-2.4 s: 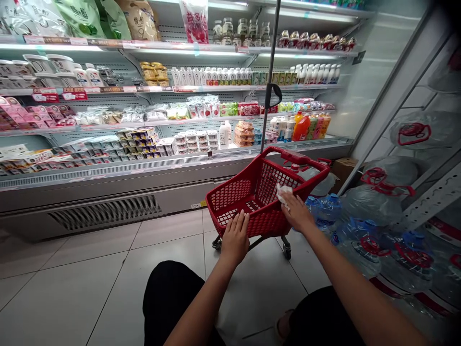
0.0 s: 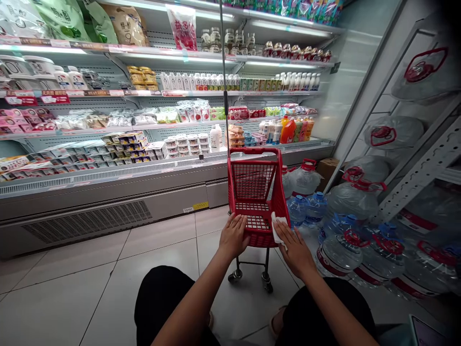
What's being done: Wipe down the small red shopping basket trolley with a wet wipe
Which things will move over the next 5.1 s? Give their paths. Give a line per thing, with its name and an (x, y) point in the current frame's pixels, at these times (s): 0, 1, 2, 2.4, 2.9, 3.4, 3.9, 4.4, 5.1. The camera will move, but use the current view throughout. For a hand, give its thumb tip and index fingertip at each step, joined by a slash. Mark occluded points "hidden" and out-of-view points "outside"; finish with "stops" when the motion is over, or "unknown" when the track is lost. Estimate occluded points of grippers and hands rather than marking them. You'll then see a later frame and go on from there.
small red shopping trolley: (256, 197) (247, 200) (251, 200) (250, 198) (254, 203) (259, 203) (264, 204) (265, 206) (266, 207)
white wet wipe: (279, 228) (278, 227) (288, 235) (271, 226) (295, 232) (281, 225) (265, 216) (245, 203) (264, 222)
left hand: (250, 237)/(249, 216) (252, 242)/(257, 217) (250, 227)/(258, 210) (259, 230)/(264, 210) (251, 227)/(257, 207) (262, 230)/(260, 208) (270, 230)/(260, 205) (270, 223)/(258, 196) (257, 219)/(245, 194)
right hand: (282, 243)/(276, 225) (277, 240)/(272, 221) (291, 252)/(287, 231) (275, 237)/(275, 218) (298, 244)/(298, 223) (283, 240)/(279, 220) (267, 233)/(265, 214) (247, 229)/(243, 210) (266, 232)/(263, 212)

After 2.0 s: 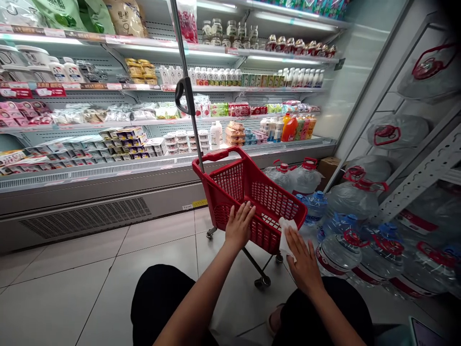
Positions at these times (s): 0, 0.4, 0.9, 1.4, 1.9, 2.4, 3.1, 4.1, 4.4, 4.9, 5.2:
small red shopping trolley: (250, 199) (250, 197) (254, 202) (259, 202) (263, 203) (265, 206) stops
white wet wipe: (287, 235) (270, 225) (295, 232) (281, 225) (265, 215) (245, 202) (264, 222) (262, 223) (261, 224) (267, 224) (254, 215)
left hand: (249, 226)/(258, 209) (258, 229)/(264, 209) (250, 226)/(256, 206) (261, 230)/(260, 207) (269, 229)/(259, 204) (270, 223)/(258, 195) (256, 219)/(245, 193) (263, 220)/(249, 188) (265, 224)/(249, 192) (261, 225)/(247, 201) (262, 229)/(249, 203)
right hand: (290, 252)/(286, 231) (274, 237)/(274, 217) (297, 244)/(298, 224) (282, 240)/(278, 220) (265, 232)/(264, 213) (246, 228)/(242, 209) (265, 231)/(262, 211) (231, 221)/(228, 202) (262, 231)/(260, 213) (268, 234)/(264, 215) (253, 230)/(251, 210)

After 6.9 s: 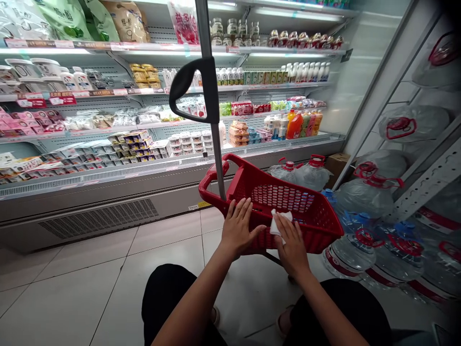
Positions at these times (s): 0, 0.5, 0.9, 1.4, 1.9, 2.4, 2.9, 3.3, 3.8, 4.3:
small red shopping trolley: (273, 207) (274, 206) (273, 206) (271, 206) (271, 210) (271, 212) (271, 212) (266, 209) (263, 208) (261, 206)
white wet wipe: (280, 222) (285, 221) (269, 217) (262, 217) (260, 220) (266, 230) (282, 238) (254, 223) (248, 221) (266, 229)
left hand: (264, 226)/(255, 202) (265, 226)/(255, 201) (260, 224)/(254, 202) (260, 226)/(254, 202) (262, 228)/(255, 205) (259, 225)/(253, 205) (248, 219)/(249, 204) (247, 218)/(248, 204) (240, 219)/(247, 204) (243, 222)/(253, 206)
right hand: (277, 235)/(275, 216) (286, 237)/(280, 217) (273, 230)/(263, 212) (266, 230)/(257, 212) (263, 230)/(255, 212) (271, 240)/(262, 220) (284, 252)/(277, 230) (260, 235)/(253, 215) (253, 231)/(248, 210) (270, 239)/(264, 218)

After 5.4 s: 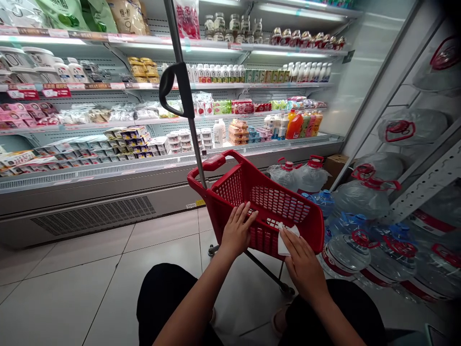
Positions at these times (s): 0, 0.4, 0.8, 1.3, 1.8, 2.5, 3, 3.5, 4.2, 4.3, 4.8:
white wet wipe: (287, 240) (264, 226) (263, 229) (279, 238) (284, 243) (287, 245) (286, 244) (269, 230) (273, 237) (282, 244) (275, 236)
right hand: (288, 253)/(281, 230) (268, 240)/(261, 219) (267, 238)/(261, 217) (283, 248)/(275, 226) (288, 253)/(280, 231) (291, 257)/(283, 235) (291, 254)/(282, 234) (275, 240)/(267, 220) (278, 247)/(270, 227) (286, 254)/(279, 233) (280, 247)/(272, 226)

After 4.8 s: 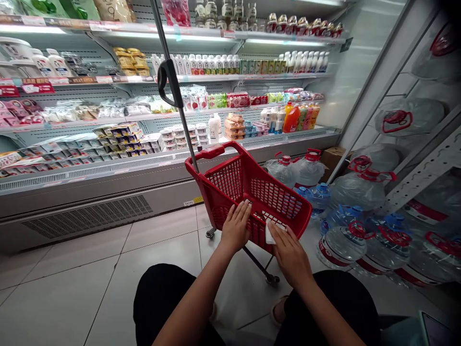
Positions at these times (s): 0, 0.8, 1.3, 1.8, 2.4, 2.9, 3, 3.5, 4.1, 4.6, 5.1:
white wet wipe: (272, 233) (279, 239) (275, 245) (288, 219) (258, 221) (258, 219) (256, 219) (258, 221) (258, 220) (275, 232) (270, 231)
right hand: (277, 243)/(269, 223) (281, 246)/(277, 235) (279, 241)/(276, 227) (294, 221)/(292, 211) (269, 233)/(259, 216) (268, 230)/(257, 213) (266, 229)/(255, 212) (269, 233)/(259, 217) (270, 232)/(259, 215) (289, 244)/(273, 228) (284, 243)/(269, 226)

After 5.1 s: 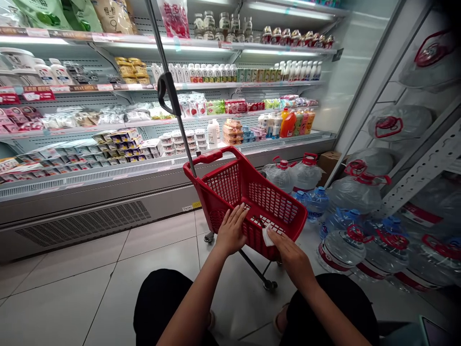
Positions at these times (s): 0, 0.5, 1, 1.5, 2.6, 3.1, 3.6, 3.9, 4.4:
small red shopping trolley: (246, 201) (246, 199) (244, 200) (243, 200) (234, 198) stops
white wet wipe: (269, 236) (263, 230) (271, 235) (279, 242) (257, 240) (258, 235) (270, 228) (262, 231) (257, 235)
left hand: (241, 235)/(248, 211) (244, 234)/(249, 210) (243, 236)/(249, 212) (240, 233)/(245, 209) (246, 226)/(242, 210) (243, 231)/(243, 213) (253, 236)/(247, 214) (250, 238)/(245, 215) (243, 237)/(239, 215)
right hand: (284, 249)/(268, 231) (272, 239)/(260, 221) (277, 246)/(267, 228) (283, 254)/(271, 237) (253, 253)/(246, 236) (257, 250)/(248, 235) (268, 241)/(260, 226) (264, 243)/(253, 231) (263, 246)/(249, 234)

